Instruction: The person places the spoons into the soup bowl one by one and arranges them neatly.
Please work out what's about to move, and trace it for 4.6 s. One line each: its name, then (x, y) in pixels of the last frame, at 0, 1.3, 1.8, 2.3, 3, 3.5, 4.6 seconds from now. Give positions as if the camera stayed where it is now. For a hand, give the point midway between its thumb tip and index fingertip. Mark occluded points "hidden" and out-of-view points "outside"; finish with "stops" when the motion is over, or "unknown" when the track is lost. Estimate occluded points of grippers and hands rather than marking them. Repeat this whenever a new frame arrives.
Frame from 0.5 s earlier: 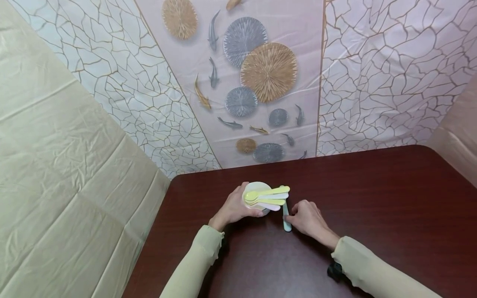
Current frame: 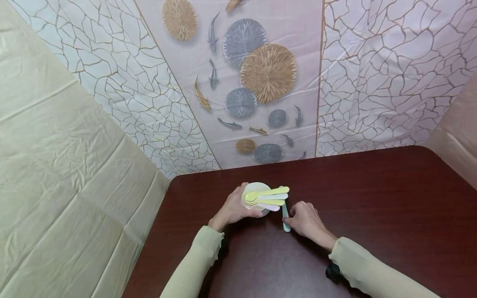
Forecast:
light blue plastic spoon: (285, 211) (283, 211) (282, 211) (283, 210) (287, 207) (292, 203) (296, 192)
right hand: (292, 219) (289, 220) (290, 220) (288, 219) (294, 216) (300, 212) (309, 198)

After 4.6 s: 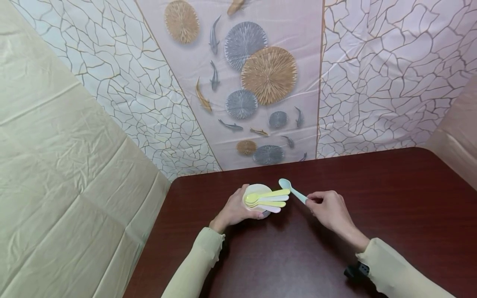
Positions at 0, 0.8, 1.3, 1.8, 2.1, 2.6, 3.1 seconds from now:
light blue plastic spoon: (297, 194) (287, 182) (275, 182) (271, 185) (267, 187) (265, 191) (265, 192)
right hand: (310, 199) (302, 184) (293, 181) (288, 179) (283, 180) (280, 183) (280, 185)

